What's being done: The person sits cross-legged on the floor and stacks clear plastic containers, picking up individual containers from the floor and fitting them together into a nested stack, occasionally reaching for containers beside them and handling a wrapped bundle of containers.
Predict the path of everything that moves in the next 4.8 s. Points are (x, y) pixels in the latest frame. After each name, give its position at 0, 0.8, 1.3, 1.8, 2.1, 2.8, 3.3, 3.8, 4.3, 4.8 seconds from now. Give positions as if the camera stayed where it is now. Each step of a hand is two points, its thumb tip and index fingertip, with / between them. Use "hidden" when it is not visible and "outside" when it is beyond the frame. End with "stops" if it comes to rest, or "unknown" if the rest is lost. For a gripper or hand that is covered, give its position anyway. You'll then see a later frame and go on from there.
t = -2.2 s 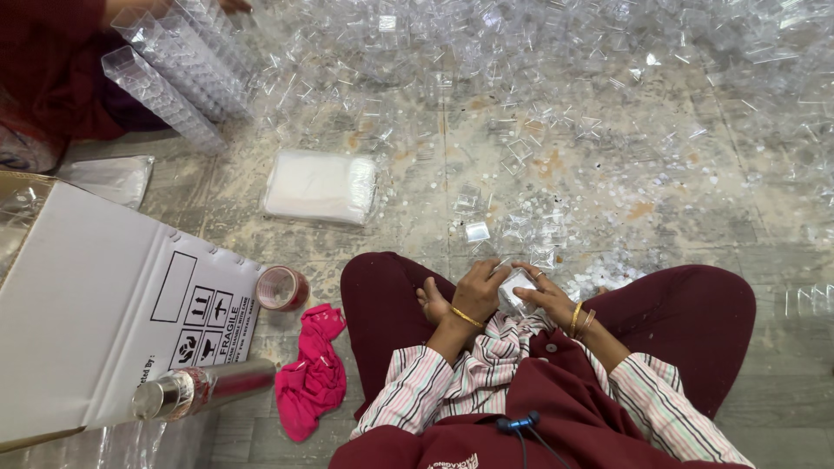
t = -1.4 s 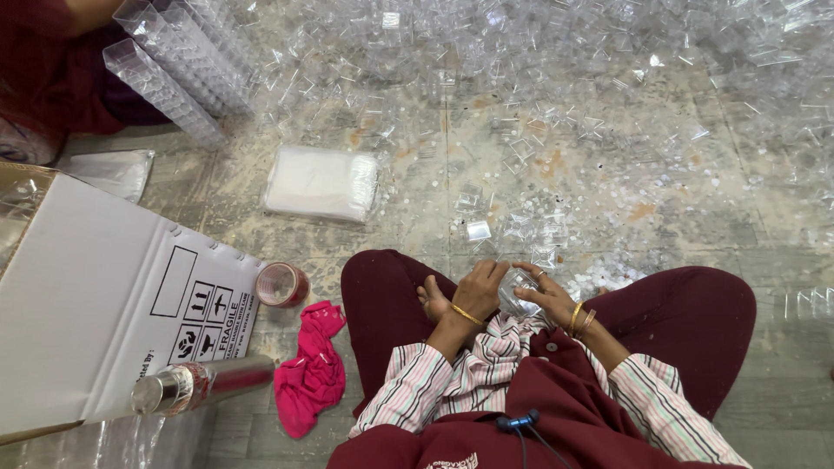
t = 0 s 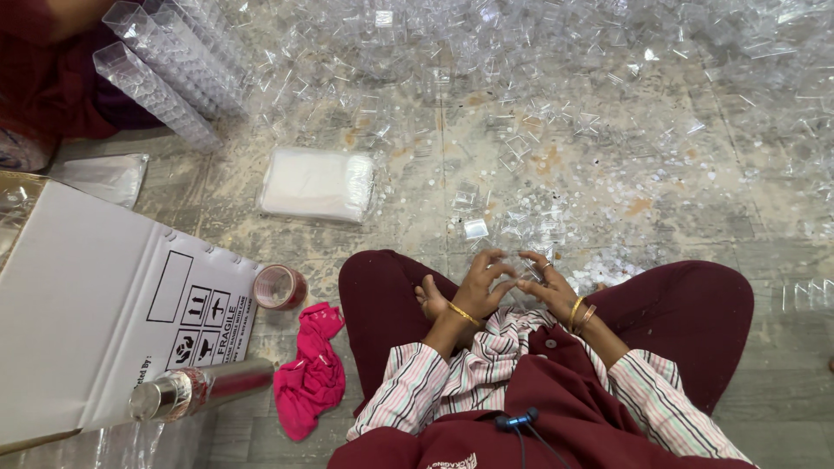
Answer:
stack of clear plastic containers: (519, 276) (528, 234) (538, 233) (535, 235) (533, 237) (519, 233) (504, 245) (523, 236) (500, 254) (501, 241)
small clear plastic container: (476, 228) (476, 228) (476, 228) (476, 228) (476, 228) (455, 212) (487, 225) hidden hidden hidden
left hand: (510, 285)/(511, 271) (472, 249)/(480, 231) (499, 352)/(497, 324) (403, 276)/(383, 250) (471, 342)/(468, 303) (479, 229)/(472, 214) (504, 237)/(495, 214) (490, 246)/(480, 212) (465, 212)/(457, 191) (497, 243)/(479, 204)
right hand: (518, 284)/(518, 253) (527, 233)/(533, 213) (533, 228)/(541, 210) (531, 230)/(541, 213) (529, 232)/(539, 215) (514, 243)/(520, 220) (505, 252)/(509, 228) (539, 232)/(526, 218) (511, 247)/(502, 229) (518, 247)/(506, 230)

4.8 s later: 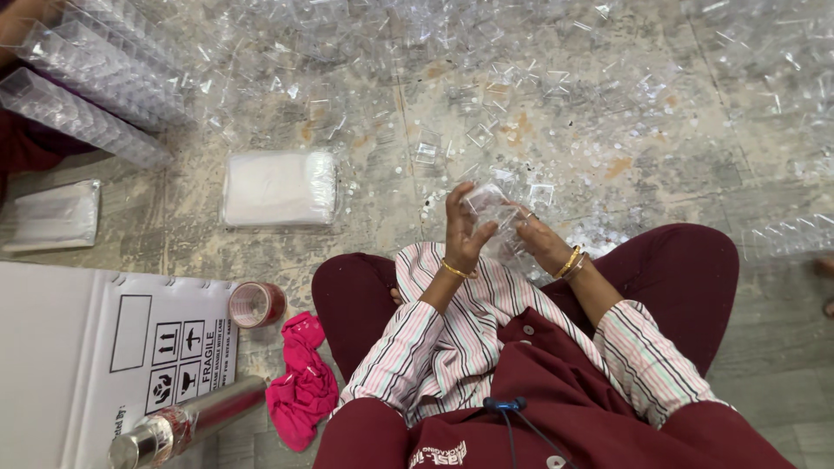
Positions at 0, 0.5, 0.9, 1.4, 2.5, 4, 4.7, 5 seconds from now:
stack of clear plastic containers: (499, 221) (513, 211) (523, 200) (544, 193) (504, 215) (543, 205) (558, 193) (547, 189)
small clear plastic container: hidden hidden hidden hidden hidden (512, 234) (402, 257) hidden
left hand: (495, 227)/(471, 186) (525, 227)/(498, 187) (529, 233)/(507, 188) (516, 252)/(509, 241) (509, 225)/(502, 200) (530, 257)/(503, 211) (388, 230)/(401, 229) outside
right hand: (518, 225)/(503, 206) (523, 218)/(524, 190) (555, 199)/(534, 169) (562, 191)/(562, 162) (528, 233)/(544, 188) (575, 198)/(552, 180) (582, 179)/(589, 159) (575, 175)/(578, 154)

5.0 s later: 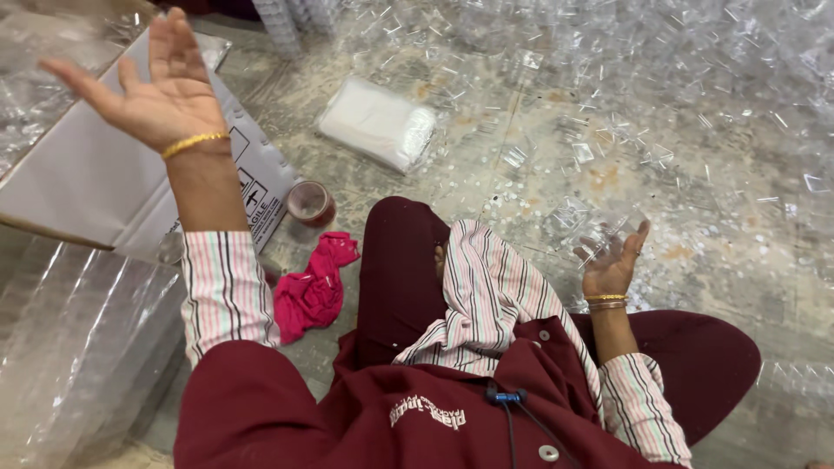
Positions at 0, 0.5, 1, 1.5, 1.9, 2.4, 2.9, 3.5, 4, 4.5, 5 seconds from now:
stack of clear plastic containers: (605, 241) (621, 246) (615, 242) (611, 240) (605, 242) (596, 247) (581, 244) (546, 248) (542, 247) (544, 244) (500, 182)
small clear plastic container: hidden hidden hidden hidden hidden hidden (513, 209) (533, 213) (538, 217) hidden hidden
left hand: (77, 64)/(138, 41) (533, 221)/(531, 189) (523, 277)/(531, 251) (504, 215)/(493, 196) (545, 268)/(562, 230) (524, 222)/(516, 179) (507, 194)/(507, 182) (525, 224)/(536, 187) (532, 229)/(523, 192) (539, 250)/(549, 232) (519, 192)/(493, 164)
right hand: (638, 239)/(647, 224) (651, 247)/(659, 232) (643, 247)/(653, 231) (636, 245)/(651, 229) (627, 244)/(642, 224) (616, 241)/(633, 221) (593, 242)/(608, 220) (555, 251)/(560, 228) (552, 252)/(560, 227) (547, 258)/(568, 229) (562, 250)/(596, 223)

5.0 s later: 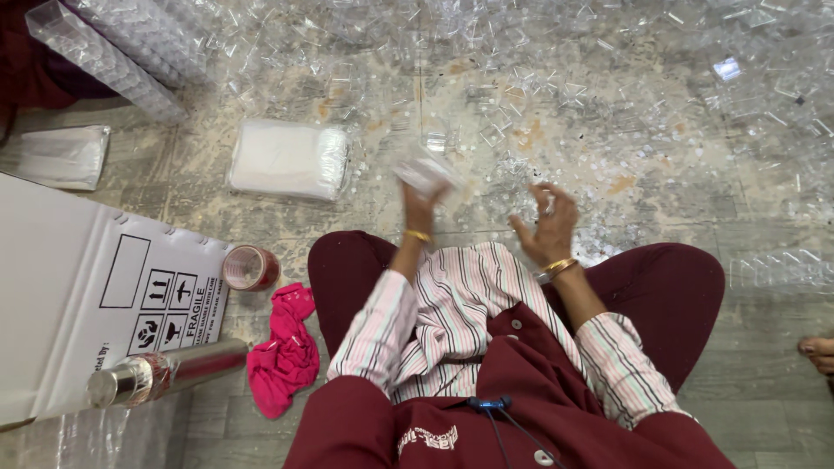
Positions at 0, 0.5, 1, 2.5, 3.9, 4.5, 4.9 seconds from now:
stack of clear plastic containers: (429, 173) (355, 170) (363, 170) stops
stack of clear plastic containers: hidden hidden hidden (545, 189) (526, 206) (527, 204) (570, 206)
left hand: (448, 179)/(416, 157) (384, 169)/(329, 169) (465, 183)/(456, 138) (520, 189)/(529, 157) (514, 204)/(512, 200) (533, 203)/(520, 194) (550, 150)/(532, 120)
right hand: (511, 219)/(533, 182) (522, 242)/(543, 191) (521, 234)/(531, 200) (532, 198)/(562, 186) (544, 217)/(525, 181) (518, 213)/(533, 184) (566, 194)/(587, 181)

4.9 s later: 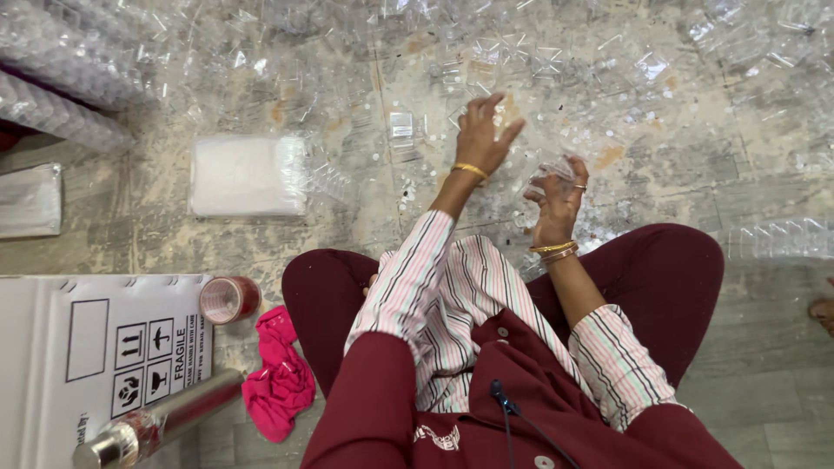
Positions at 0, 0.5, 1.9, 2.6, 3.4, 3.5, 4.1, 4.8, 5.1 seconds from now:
stack of clear plastic containers: (554, 186) (548, 181) (503, 186) (519, 200) (497, 194) (494, 193) (507, 190) (494, 197) (509, 190)
small clear plastic container: (401, 126) (401, 126) (401, 126) (401, 126) (401, 126) (401, 126) (385, 143) (487, 168) hidden
left hand: (526, 126)/(504, 94) (535, 139)/(570, 104) (500, 175)/(491, 148) (511, 77)/(489, 39) (480, 153)/(478, 146) (472, 157)/(473, 150) (407, 129)/(377, 98) (496, 177)/(474, 144) (517, 225)/(492, 179)
right hand: (548, 175)/(570, 155) (566, 183)/(579, 165) (491, 209)/(522, 159) (521, 193)/(545, 173) (480, 219)/(517, 173) (476, 219)/(511, 170) (520, 188)/(510, 173) (495, 210)/(516, 164) (535, 194)/(520, 163)

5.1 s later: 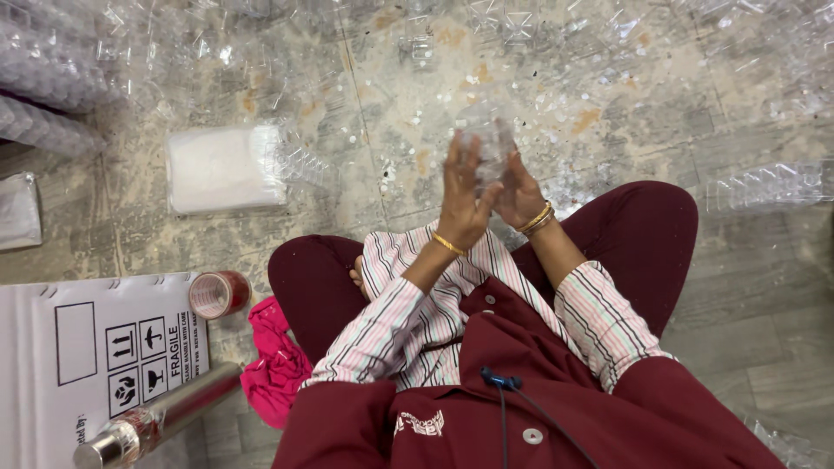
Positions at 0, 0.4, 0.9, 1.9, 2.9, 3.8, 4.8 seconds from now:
stack of clear plastic containers: (304, 165) (304, 165) (307, 152) (366, 133) (411, 173) stops
stack of clear plastic containers: (489, 154) (501, 137) (480, 139) (436, 181) (477, 147) stops
left hand: (498, 187)/(470, 143) (320, 147)/(242, 178) (336, 141)/(276, 144) (389, 159)/(338, 99) (371, 168)/(350, 157) (359, 190)/(344, 171) (264, 176)/(253, 170)
right hand: (515, 156)/(498, 127) (531, 141)/(486, 142) (490, 168)/(495, 124) (460, 207)/(468, 160) (495, 175)/(493, 122) (530, 285)/(553, 251) (528, 289)/(552, 258)

